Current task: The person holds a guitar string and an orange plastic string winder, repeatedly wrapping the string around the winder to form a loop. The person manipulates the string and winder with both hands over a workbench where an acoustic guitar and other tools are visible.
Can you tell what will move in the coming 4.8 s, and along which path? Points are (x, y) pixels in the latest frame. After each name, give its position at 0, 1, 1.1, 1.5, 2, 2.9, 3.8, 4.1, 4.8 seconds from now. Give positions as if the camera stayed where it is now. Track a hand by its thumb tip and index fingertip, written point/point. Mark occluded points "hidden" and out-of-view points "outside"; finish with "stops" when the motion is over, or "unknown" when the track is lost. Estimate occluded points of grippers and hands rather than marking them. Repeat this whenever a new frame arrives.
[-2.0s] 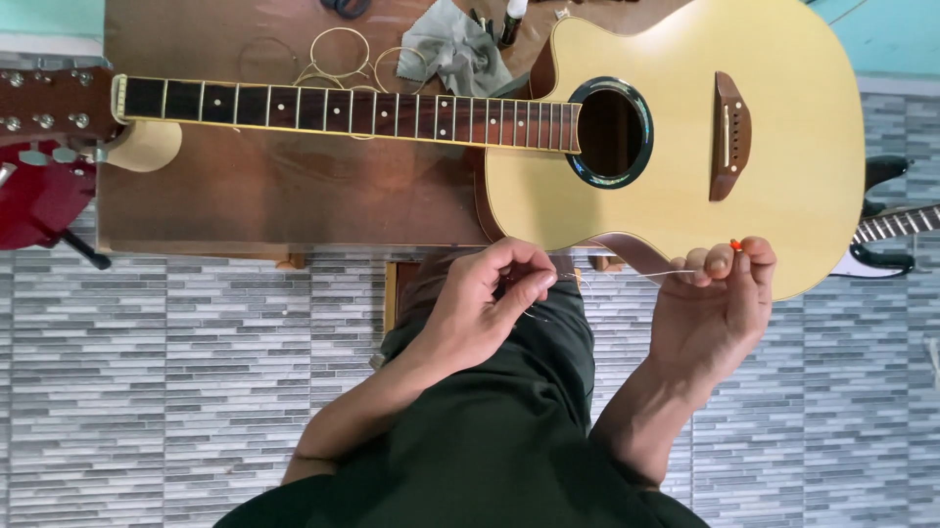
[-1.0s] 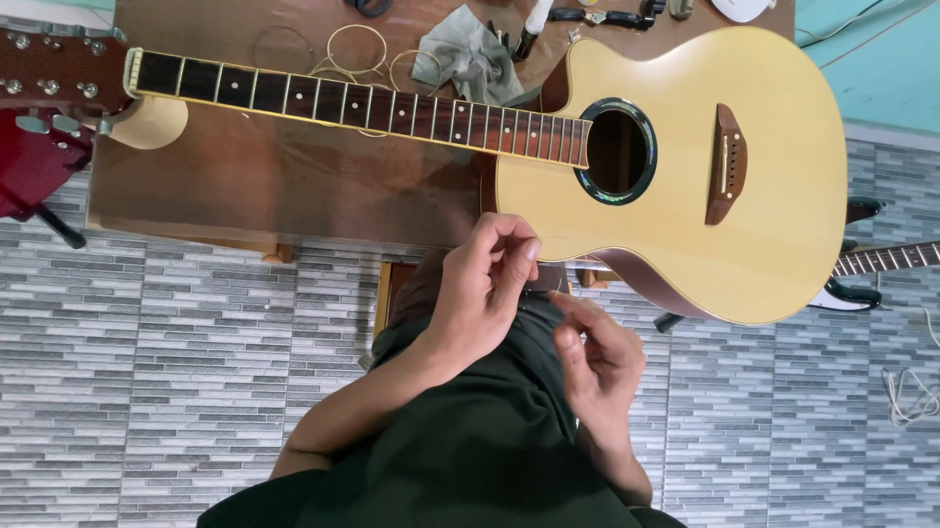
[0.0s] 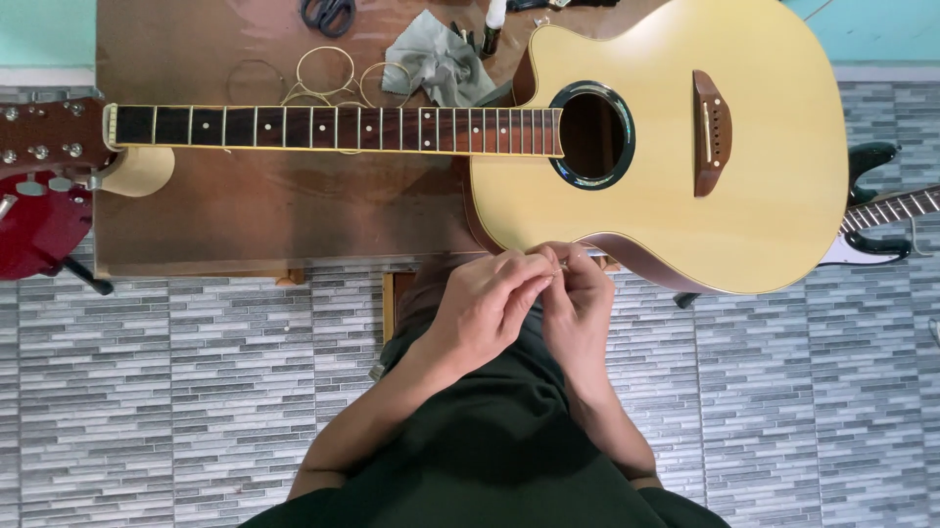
thin guitar string with orange tip: (560, 267) (560, 271) (563, 269) (549, 262) (527, 255) (533, 268) (513, 271) (504, 278) (504, 298)
left hand: (544, 282)/(554, 268) (550, 283)/(547, 290) (547, 282)/(548, 289) (532, 261)/(525, 261) (515, 253)/(519, 251) (521, 263)/(524, 273) (495, 244)/(503, 251) (480, 232)/(492, 244) (460, 226)/(472, 236)
right hand: (546, 247)/(526, 259) (555, 248)/(593, 194) (553, 248)/(601, 192) (570, 250)/(591, 206) (527, 260)/(524, 223) (549, 265)/(539, 233) (531, 280)/(543, 252) (529, 279)/(540, 260) (532, 281)/(550, 263)

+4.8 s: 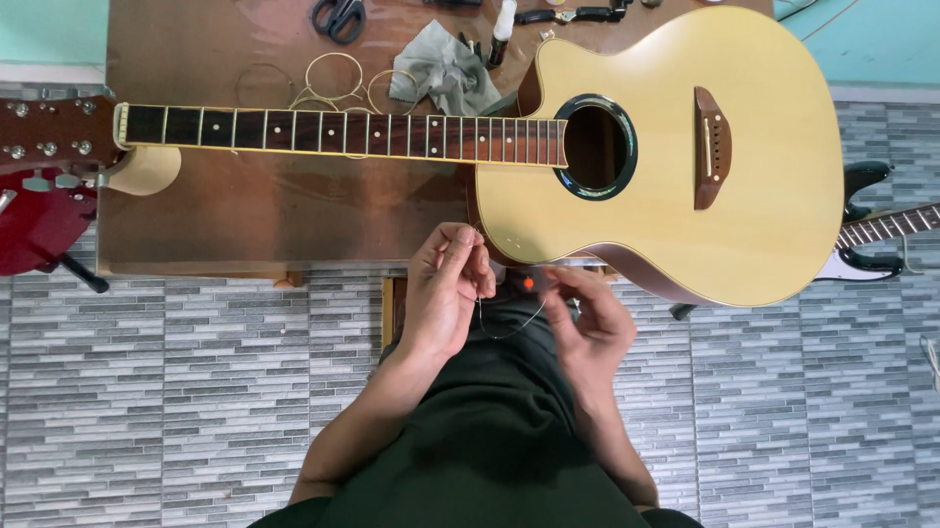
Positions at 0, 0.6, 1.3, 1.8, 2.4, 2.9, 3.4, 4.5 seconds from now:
thin guitar string with orange tip: (508, 304) (520, 277) (532, 281) (522, 291) (522, 278) (502, 277) (521, 282) (505, 294)
left hand: (467, 232)/(478, 242) (485, 258)/(492, 262) (505, 262)/(511, 265) (500, 252)/(507, 258) (480, 254)/(489, 260) (468, 256)/(477, 259) (519, 265)/(522, 270) (474, 243)/(485, 252)
right hand: (536, 288)/(554, 270) (568, 305)/(563, 297) (528, 304)/(522, 291) (553, 346)/(539, 366) (565, 301)/(528, 296) (518, 309)/(532, 291) (538, 294)/(546, 289) (530, 301)/(546, 290)

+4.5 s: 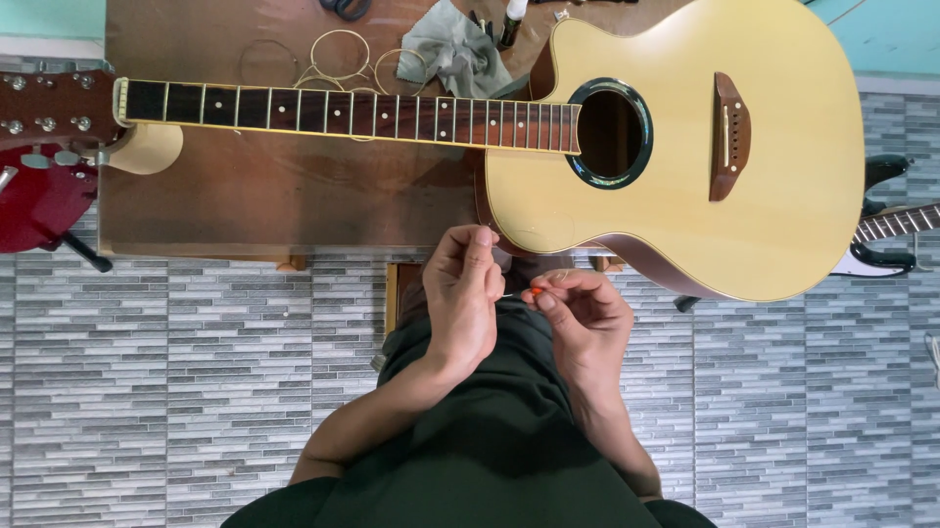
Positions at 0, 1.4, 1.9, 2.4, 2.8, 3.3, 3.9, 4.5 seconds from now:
thin guitar string with orange tip: (513, 285) (528, 274) (524, 287) (533, 303) (542, 330) (543, 338) (555, 325) (554, 314)
left hand: (482, 232)/(494, 242) (468, 244)/(479, 252) (487, 273)/(497, 276) (503, 294)/(510, 291) (530, 318)/(537, 320) (542, 327)/(549, 332) (533, 317)/(540, 324) (535, 312)/(536, 313)
right hand: (538, 293)/(555, 282) (581, 284)/(592, 285) (552, 307)/(548, 302) (568, 324)/(563, 311) (564, 334)/(562, 325) (569, 328)/(566, 320) (588, 320)/(592, 288) (619, 333)/(604, 269)

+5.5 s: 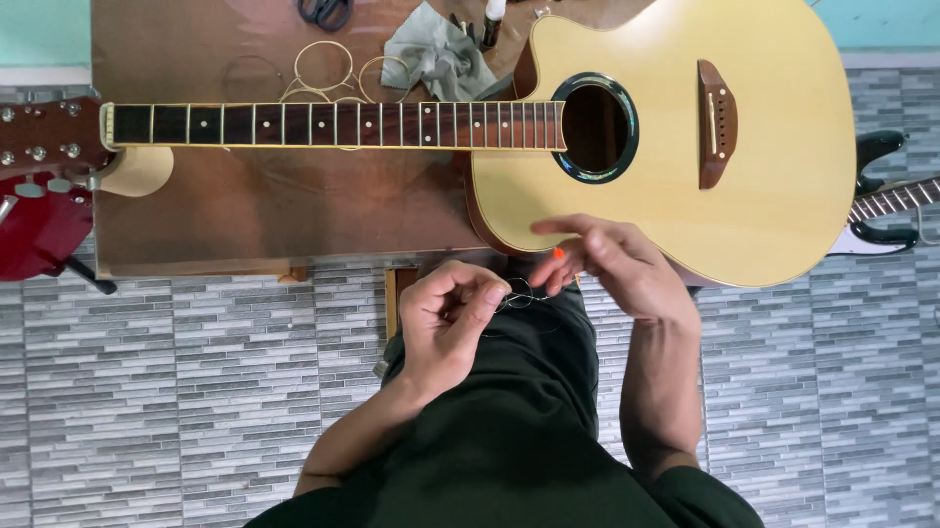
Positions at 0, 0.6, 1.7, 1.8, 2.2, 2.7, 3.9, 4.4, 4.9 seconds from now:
thin guitar string with orange tip: (523, 296) (531, 286) (512, 279) (513, 276) (510, 274) (511, 280) (525, 283) (527, 289) (518, 298)
left hand: (501, 286)/(505, 288) (504, 280)/(510, 282) (495, 272)/(503, 276) (496, 274)/(506, 278) (496, 271)/(506, 277) (483, 265)/(493, 270) (505, 273)/(519, 286) (511, 272)/(518, 272) (481, 257)/(486, 253)
right hand: (590, 234)/(534, 229) (610, 222)/(595, 208) (510, 293)/(502, 283) (509, 285)/(505, 272) (505, 281)/(494, 269) (595, 302)/(591, 288) (550, 285)/(543, 279) (567, 278)/(568, 276) (564, 310)/(562, 304)

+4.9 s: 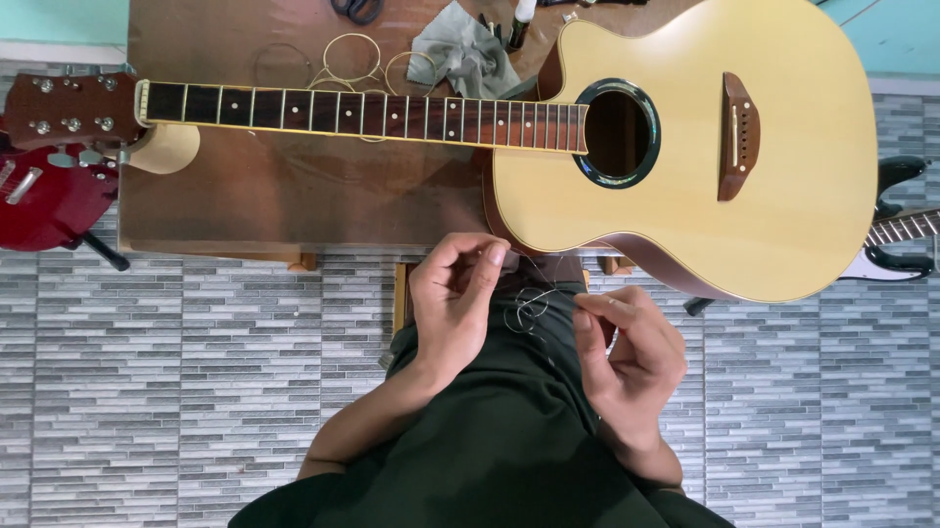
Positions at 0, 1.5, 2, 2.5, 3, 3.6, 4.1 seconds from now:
thin guitar string with orange tip: (535, 296) (534, 267) (515, 275) (571, 254) (593, 272) (569, 275) (554, 293)
left hand: (501, 253)/(505, 250) (447, 243)/(469, 268) (474, 255)/(497, 279) (347, 211)/(377, 230) (439, 254)/(438, 234) (549, 280)/(560, 273) (556, 278)/(561, 276)
right hand: (580, 311)/(578, 305) (609, 268)/(596, 254) (522, 281)/(514, 272) (862, 298)/(835, 305) (715, 269)/(690, 276) (625, 271)/(607, 267) (549, 294)/(561, 269)

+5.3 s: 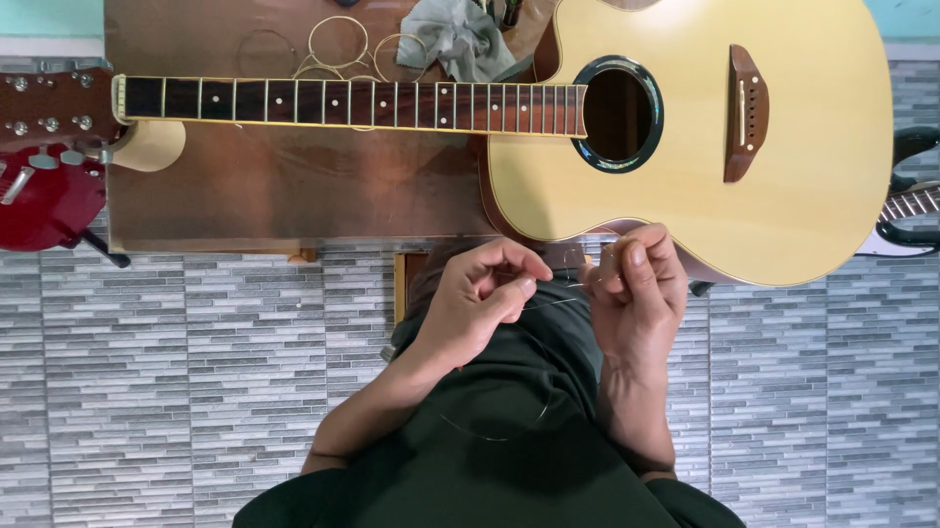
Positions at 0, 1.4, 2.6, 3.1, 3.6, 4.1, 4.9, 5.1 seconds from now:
thin guitar string with orange tip: (555, 301) (560, 290) (556, 290) (574, 288) (561, 283) (565, 281) (559, 282) (571, 292)
left hand: (531, 285)/(544, 278) (529, 261)/(533, 259) (553, 295)/(554, 295) (561, 292)/(564, 292) (551, 274)/(558, 277) (555, 278)/(556, 278) (554, 281)/(558, 273) (577, 309)/(578, 295)
right hand: (636, 247)/(627, 247) (611, 343)/(601, 340) (536, 254)/(527, 257) (574, 257)/(608, 211) (591, 273)/(673, 243) (585, 310)/(622, 253) (567, 260)/(570, 260) (579, 248)/(579, 246)

